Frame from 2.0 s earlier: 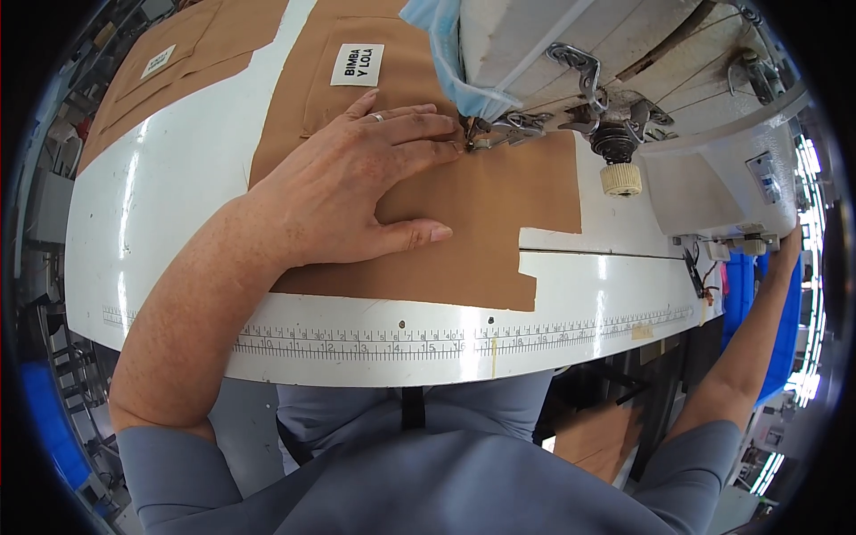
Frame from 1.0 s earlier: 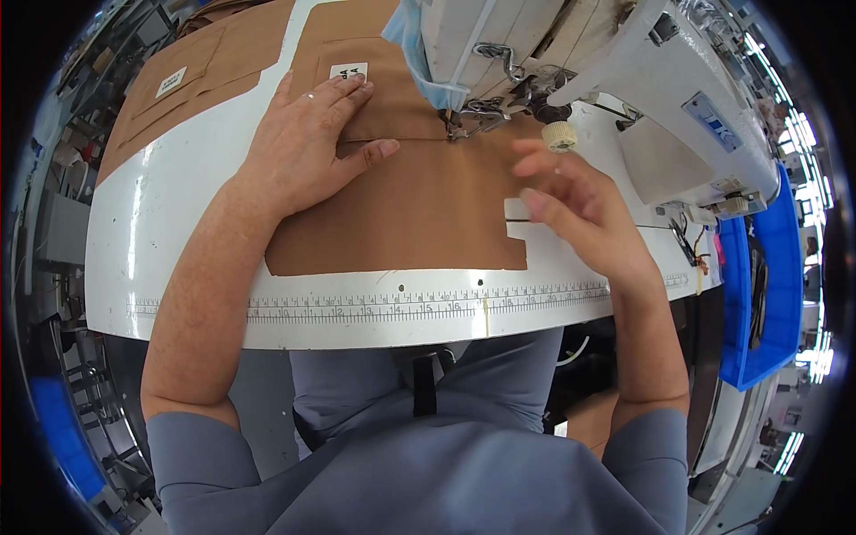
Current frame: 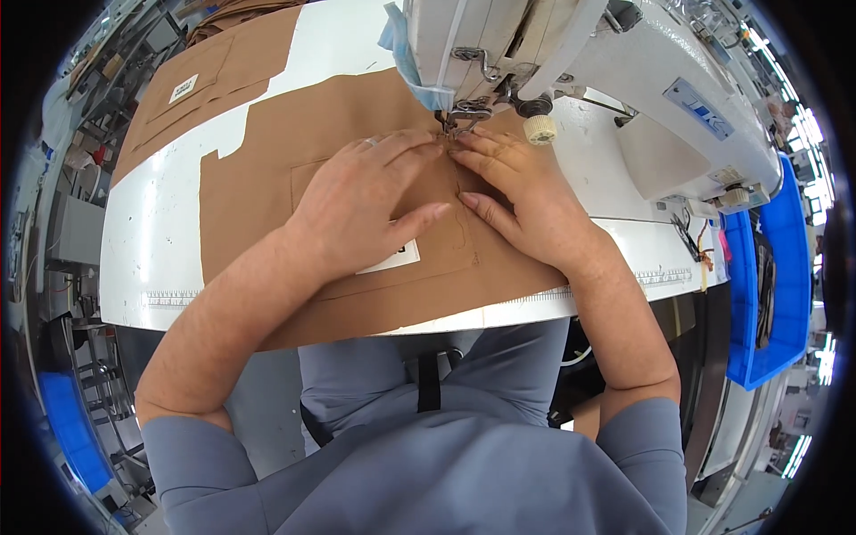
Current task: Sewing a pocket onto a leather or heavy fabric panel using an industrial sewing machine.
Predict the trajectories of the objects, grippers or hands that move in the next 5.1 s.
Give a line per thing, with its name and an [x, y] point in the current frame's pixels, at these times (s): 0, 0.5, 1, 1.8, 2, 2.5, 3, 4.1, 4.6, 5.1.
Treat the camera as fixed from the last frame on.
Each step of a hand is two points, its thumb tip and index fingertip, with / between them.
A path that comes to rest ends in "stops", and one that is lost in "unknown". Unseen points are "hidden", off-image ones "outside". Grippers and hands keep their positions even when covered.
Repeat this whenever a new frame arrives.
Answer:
brown fabric panel with labeled pocket: [374, 207] [376, 190] stops
left hand: [441, 207]/[433, 152] [426, 195]/[436, 139] [417, 183]/[424, 127] [419, 193]/[439, 157] [418, 191]/[435, 155] [420, 192]/[432, 153] [430, 196]/[447, 160] [432, 200]/[446, 163] [431, 255]/[450, 196] [426, 217]/[437, 154]
right hand: [471, 192]/[463, 152] [460, 216]/[460, 170] [473, 185]/[475, 149] [475, 137]/[481, 141] [471, 137]/[480, 142] [474, 128]/[488, 140] [474, 130]/[492, 138] [475, 129]/[502, 135] [474, 224]/[468, 180] [459, 238]/[460, 178]

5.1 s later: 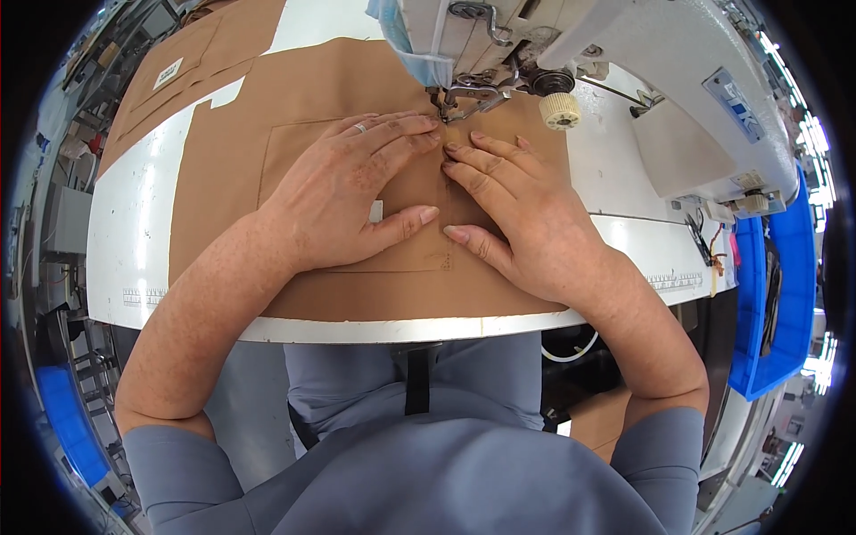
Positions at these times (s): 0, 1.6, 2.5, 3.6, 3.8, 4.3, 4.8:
brown fabric panel with labeled pocket: [361, 177] [359, 175] [362, 166] [362, 150] [363, 149] [362, 143] [363, 138]
left hand: [419, 209]/[432, 137] [421, 204]/[431, 140] [418, 197]/[435, 130] [412, 209]/[438, 144] [412, 206]/[438, 142] [410, 196]/[436, 137] [412, 188]/[433, 131]
right hand: [455, 232]/[458, 165] [463, 214]/[461, 163] [460, 207]/[459, 153] [463, 206]/[461, 158] [466, 205]/[460, 153] [461, 201]/[461, 149] [459, 200]/[460, 143]

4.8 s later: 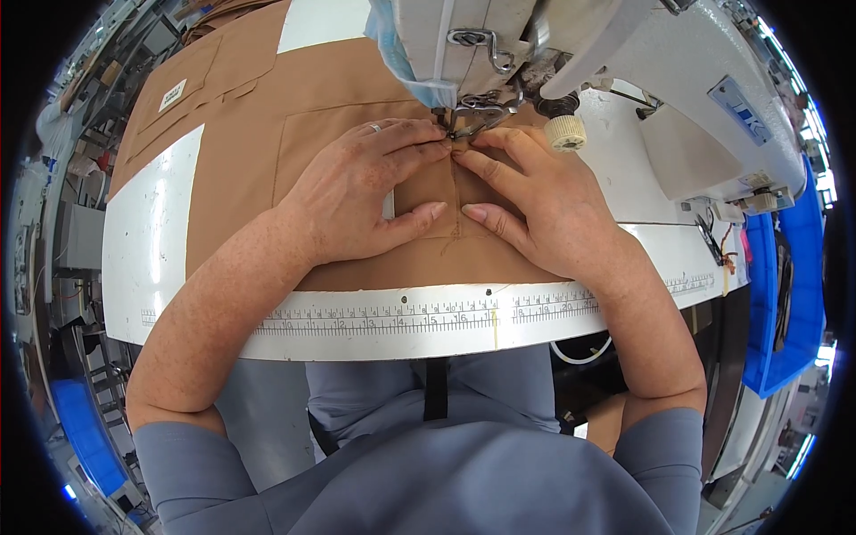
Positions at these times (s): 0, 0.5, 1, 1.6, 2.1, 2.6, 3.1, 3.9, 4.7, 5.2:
brown fabric panel with labeled pocket: [373, 156] [373, 151] [374, 148] [375, 146] [376, 144] [377, 143] [370, 148] [358, 153] [318, 277] [337, 260]
left hand: [424, 204]/[442, 146] [429, 211]/[442, 152] [433, 205]/[438, 148] [434, 204]/[442, 145] [433, 204]/[442, 145] [434, 205]/[445, 148] [429, 197]/[438, 148] [430, 201]/[439, 151] [376, 353]/[396, 313] [407, 226]/[393, 211]
right hand: [471, 215]/[470, 158] [473, 214]/[474, 157] [480, 206]/[480, 155] [570, 101]/[544, 110] [568, 83]/[538, 108] [581, 127]/[569, 142] [590, 186]/[588, 189] [498, 161]/[499, 150] [606, 184]/[593, 167] [702, 245]/[707, 233]

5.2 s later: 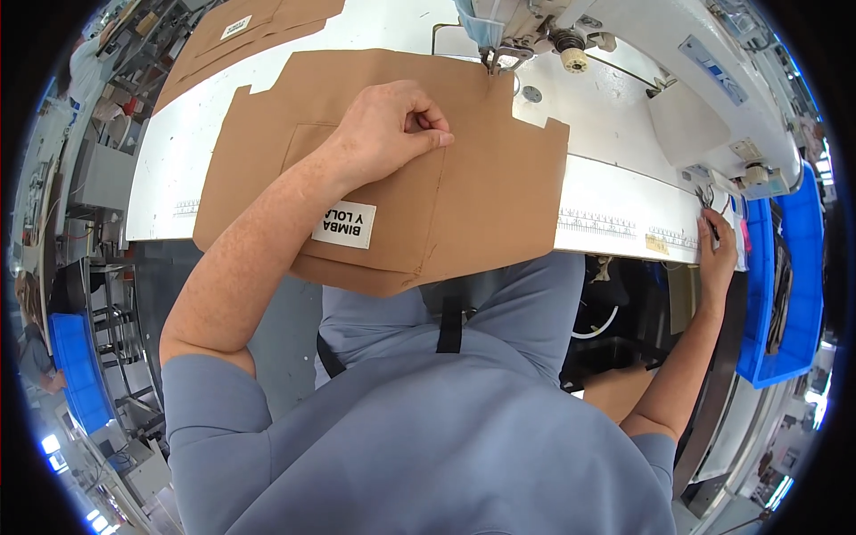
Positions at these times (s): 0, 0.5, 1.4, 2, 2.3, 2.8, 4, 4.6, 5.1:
brown fabric panel with labeled pocket: [379, 167] [375, 165] [374, 164] [374, 167] [376, 167] [376, 167] [390, 186] stops
black thread snips: [710, 225] [715, 217] [477, 128] [469, 133] [472, 132] [507, 130] [539, 149] [555, 136] [568, 129]
left hand: [444, 145]/[434, 132] [450, 131]/[438, 121] [449, 125]/[435, 124] [448, 125]/[437, 122] [450, 126]/[439, 123] [436, 171]/[437, 141] [338, 297]/[345, 250] [333, 281]/[344, 244] [303, 261]/[321, 232]
right hand: [703, 223]/[708, 214] [716, 218]/[717, 206] [469, 144]/[481, 126] [458, 149]/[472, 131] [458, 148]/[471, 132] [487, 158]/[505, 119] [516, 159]/[534, 129] [544, 140]/[554, 120] [559, 133]/[567, 117]

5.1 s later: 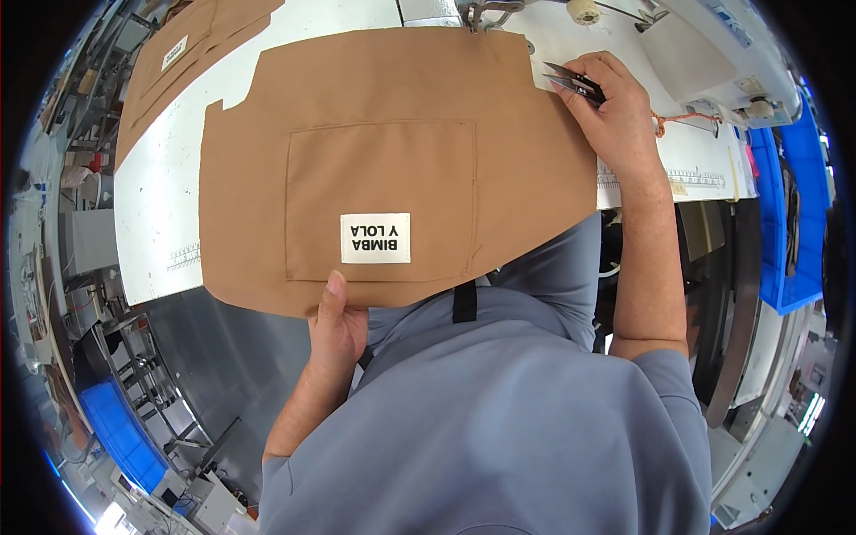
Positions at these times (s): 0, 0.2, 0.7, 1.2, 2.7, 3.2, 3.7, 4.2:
brown fabric panel with labeled pocket: [391, 171] [392, 171] [356, 176] [275, 167] [265, 184] [272, 182] [271, 184] [265, 185]
black thread snips: [576, 83] [579, 82] [588, 80] [603, 82] [607, 80] [606, 79] [608, 80] [614, 80]
left hand: [324, 276]/[334, 238] [329, 272]/[334, 237] [272, 265]/[247, 236] [185, 194]/[174, 178] [171, 197]/[157, 177] [175, 202]/[161, 184] [173, 205]/[159, 189] [198, 238]/[187, 238]
right hand: [564, 86]/[569, 68] [566, 85]/[572, 70] [572, 83]/[579, 69] [581, 80]/[586, 73] [584, 77]/[586, 70] stops

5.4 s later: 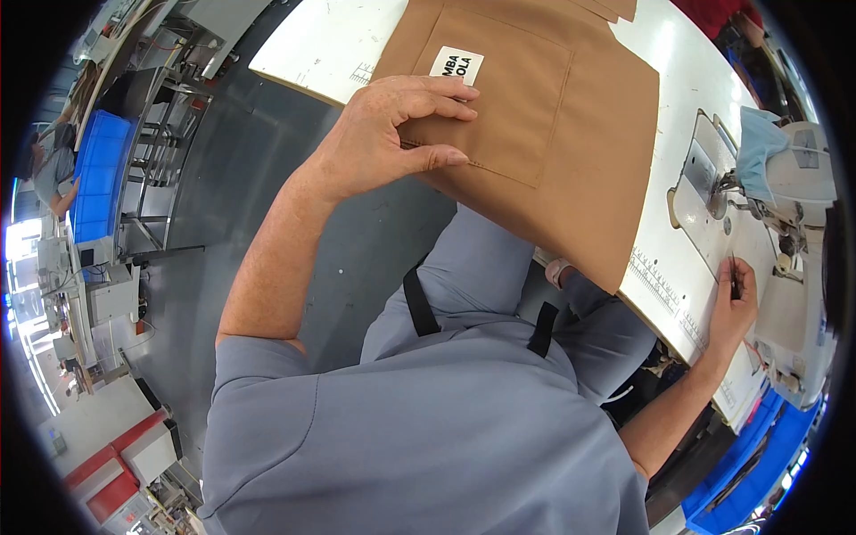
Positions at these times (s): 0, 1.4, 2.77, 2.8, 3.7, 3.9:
brown fabric panel with labeled pocket: [524, 118] [524, 118] [524, 118] [524, 118] [544, 122] [547, 120]
left hand: [452, 156]/[467, 119] [392, 76]/[397, 60] [452, 114]/[471, 99] [455, 117]/[475, 100] [541, 209]/[548, 124] [533, 229]/[556, 175]

